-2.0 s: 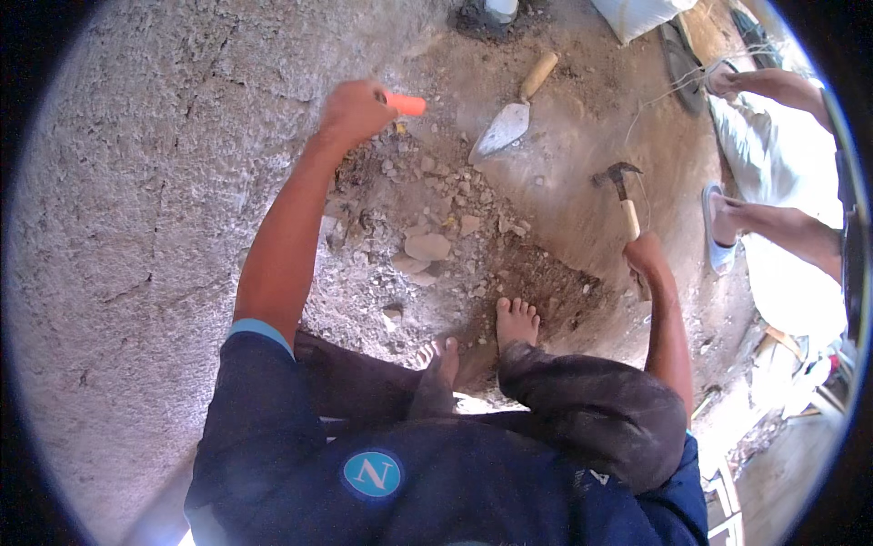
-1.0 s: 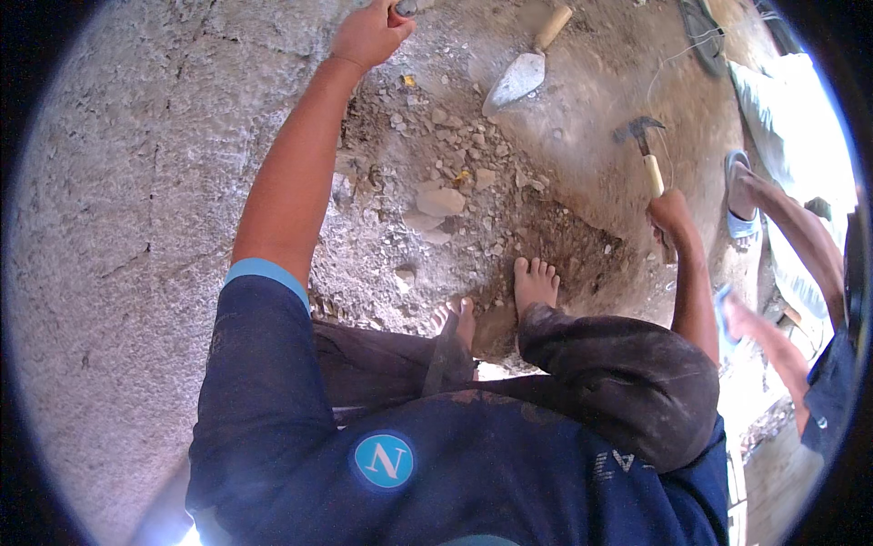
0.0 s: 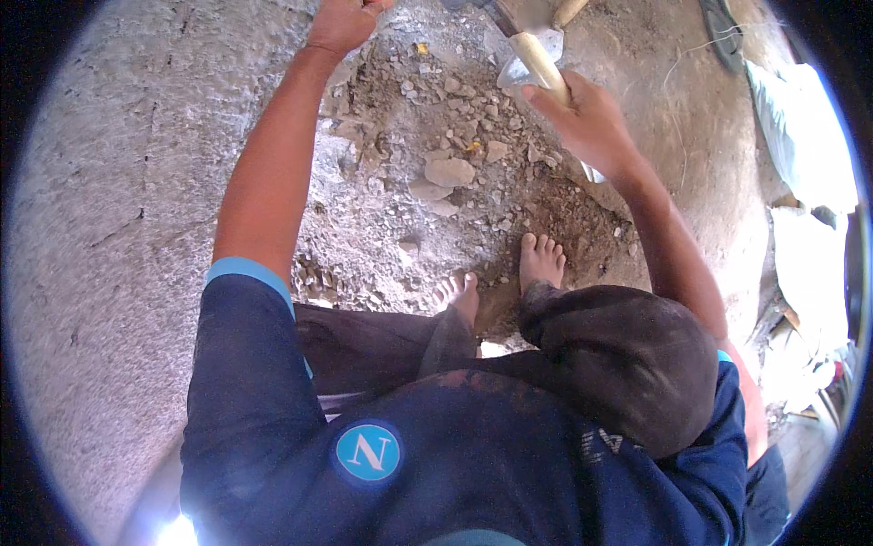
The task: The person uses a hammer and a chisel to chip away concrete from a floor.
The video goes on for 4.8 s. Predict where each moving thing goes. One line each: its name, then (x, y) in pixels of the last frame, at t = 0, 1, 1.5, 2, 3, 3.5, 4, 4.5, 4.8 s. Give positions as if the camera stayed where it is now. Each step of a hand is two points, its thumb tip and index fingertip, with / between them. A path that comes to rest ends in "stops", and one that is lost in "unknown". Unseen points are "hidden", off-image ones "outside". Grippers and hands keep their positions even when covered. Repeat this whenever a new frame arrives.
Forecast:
chisel with orange grip: (368, 3) outside (384, 3) (376, 1) (370, 11) stops
claw hammer with pale handle: (543, 71) outside (469, 18) outside outside (460, 7) outside outside outside
left hand: outside (390, 1)/outside (392, 2)/(368, 1) (384, 1)/outside (380, 21)/(350, 30) (384, 18)/(359, 30) (382, 32)/(358, 51) (382, 29)/(355, 47) (360, 65)/(338, 70)
right hand: (530, 95)/(553, 101) (485, 11)/outside (493, 51)/(490, 36) (486, 19)/(491, 6) (475, 15)/(482, 1) (481, 40)/(484, 23) (483, 26)/(487, 9) (471, 31)/(476, 14) (465, 3)/outside

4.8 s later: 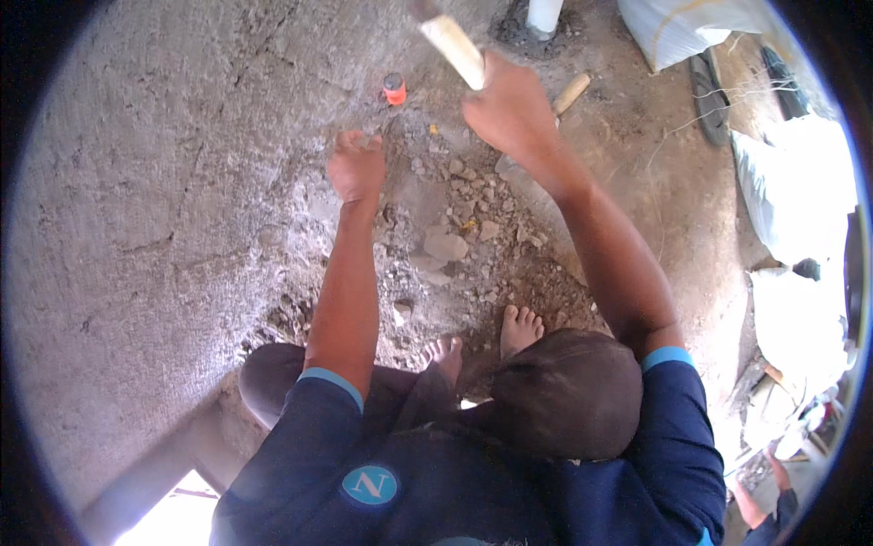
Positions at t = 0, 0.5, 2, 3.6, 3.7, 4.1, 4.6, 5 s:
chisel with orange grip: (396, 96) (396, 96) (386, 205) (300, 269) (293, 278) (277, 294) (272, 284) (271, 279)
claw hammer with pale handle: (457, 55) (445, 79) (455, 170) (641, 51) (652, 48) (453, 123) (456, 130) (467, 137)
left hand: (380, 137)/(359, 137) (318, 137)/(300, 142) (385, 206)/(374, 192) (306, 261)/(304, 220) (297, 267)/(294, 225) (282, 277)/(276, 237) (276, 265)/(272, 227) (271, 249)/(265, 211)
right hand: (475, 97)/(480, 83) (465, 112)/(466, 89) (476, 192)/(478, 190) (577, 56)/(592, 61) (581, 43)/(596, 47) (465, 150)/(475, 131) (472, 146)/(478, 129) (476, 145)/(484, 126)

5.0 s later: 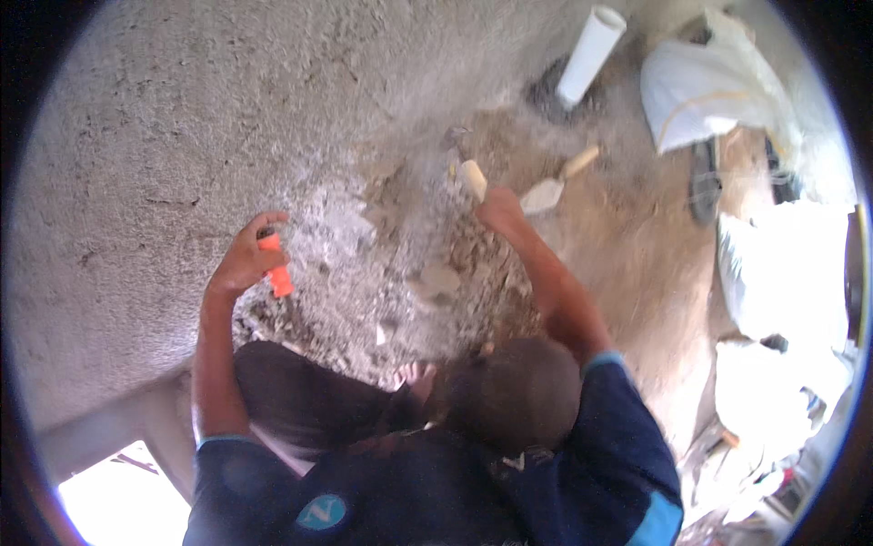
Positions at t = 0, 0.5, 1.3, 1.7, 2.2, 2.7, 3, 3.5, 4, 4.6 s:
chisel with orange grip: (278, 277) (274, 283) (259, 287) (259, 296) (258, 296) (261, 286) (264, 287) (256, 297) stops
claw hammer with pale handle: (475, 182) (482, 175) (570, 125) (604, 91) (590, 81) (586, 82) (486, 154) (489, 142) (492, 149) (514, 108)
left hand: (282, 249)/(282, 212) (277, 266)/(278, 228) (259, 266)/(261, 229) (259, 275)/(258, 240) (257, 274)/(254, 240) (261, 265)/(261, 233) (264, 272)/(265, 240) (257, 274)/(257, 241) stops
right hand: (482, 191)/(491, 174) (488, 194)/(497, 185) (518, 141)/(534, 137) (557, 109)/(574, 109) (546, 112)/(563, 111) (536, 113)/(557, 101) (497, 184)/(505, 164) (501, 162)/(508, 145) (499, 174)/(508, 167) (500, 145)/(514, 129)

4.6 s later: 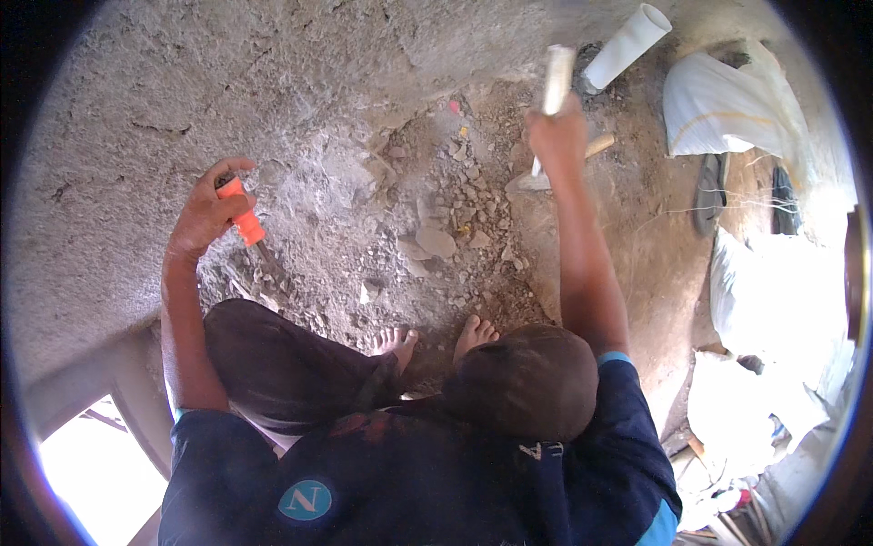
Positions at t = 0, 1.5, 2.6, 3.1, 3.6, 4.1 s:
chisel with orange grip: (248, 225) (268, 202) (277, 191) (268, 199) stops
claw hammer with pale handle: (555, 86) (586, 110) (514, 191) (504, 193) (514, 189) (531, 167)
left hand: (250, 202)/(252, 169) (273, 179)/(280, 145) (276, 172)/(281, 138) (269, 173)/(275, 138) (276, 175)/(282, 140) (268, 180)/(273, 146)
right hand: (534, 118)/(550, 106) (549, 146)/(561, 140) (523, 201)/(527, 196) (519, 212)/(524, 202) (524, 206)/(528, 199) (536, 187)/(545, 180)

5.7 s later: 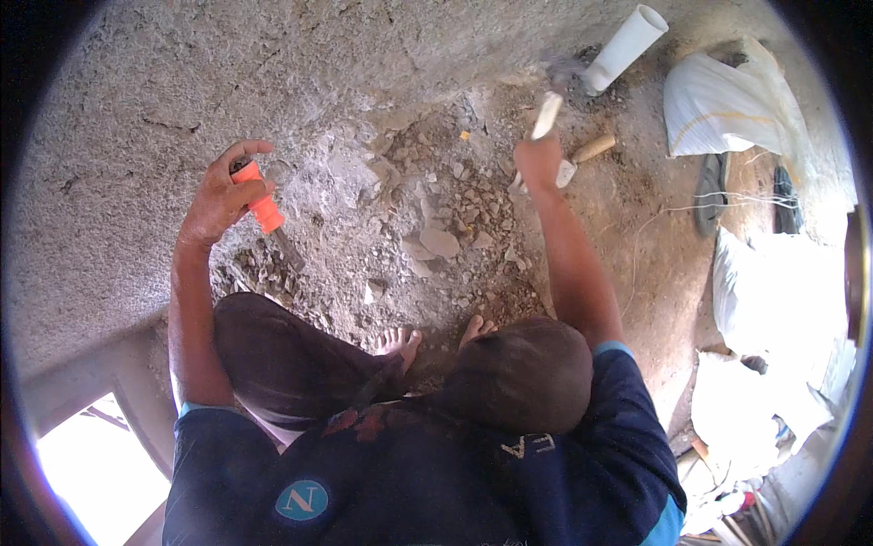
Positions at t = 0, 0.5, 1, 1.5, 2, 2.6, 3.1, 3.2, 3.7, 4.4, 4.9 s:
chisel with orange grip: (265, 212) (279, 193) (427, 105) (491, 133) (457, 169) (479, 188) (467, 185) (467, 185) (467, 185) (482, 185) (501, 118)
claw hammer with pale handle: (546, 119) (479, 200) (588, 207) (587, 271) (581, 260) (581, 261) (562, 231) (558, 234) (554, 229) (566, 236) (570, 229)
left hand: (267, 188)/(271, 155) (280, 169)/(277, 155) (433, 102)/(422, 83) (504, 134)/(497, 115) (467, 173)/(458, 161) (491, 190)/(488, 161) (480, 155)/(465, 125) (479, 151)/(462, 127) (484, 143)/(466, 141) (476, 184)/(475, 175) (511, 122)/(499, 97)
right hand: (519, 150)/(525, 149) (483, 228)/(491, 219) (566, 229)/(574, 229) (569, 282)/(574, 287) (560, 275)/(564, 280) (564, 268)/(567, 279) (545, 243)/(550, 254) (542, 247)/(547, 256) (537, 242)/(540, 251) (546, 252)/(553, 255) (551, 245)/(556, 249)

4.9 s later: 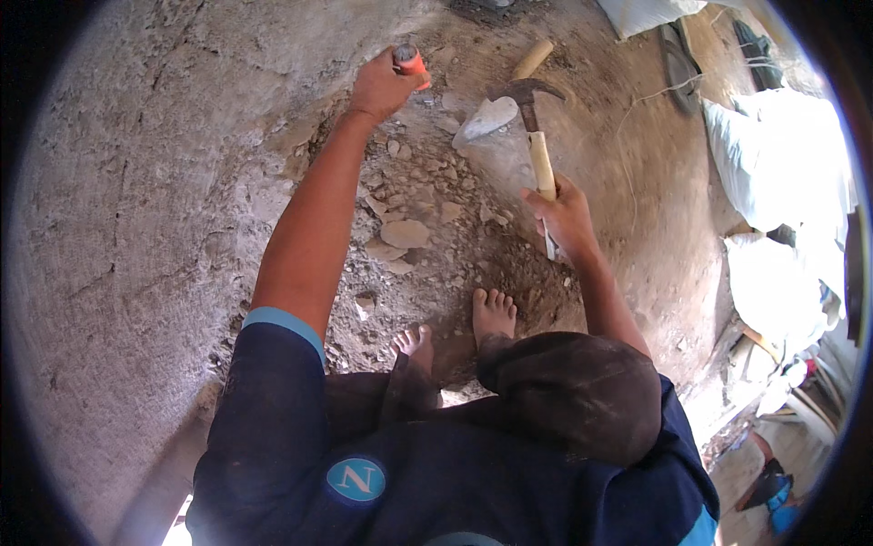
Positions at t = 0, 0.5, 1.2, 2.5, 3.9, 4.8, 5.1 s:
chisel with orange grip: (415, 72) (455, 68) (453, 65) (450, 68) (359, 108) (368, 123) (344, 105)
claw hammer with pale handle: (542, 165) (539, 156) (571, 80) (572, 95) (582, 170) stops
left hand: (426, 72)/(402, 51) (464, 84)/(463, 60) (460, 79)/(458, 65) (456, 80)/(454, 68) (375, 105)/(363, 104) (377, 116)/(367, 113) (368, 105)/(358, 100)
right hand: (526, 191)/(534, 192) (527, 183)/(533, 184) (560, 115)/(571, 98) (555, 133)/(562, 120) (574, 194)/(582, 187) stops

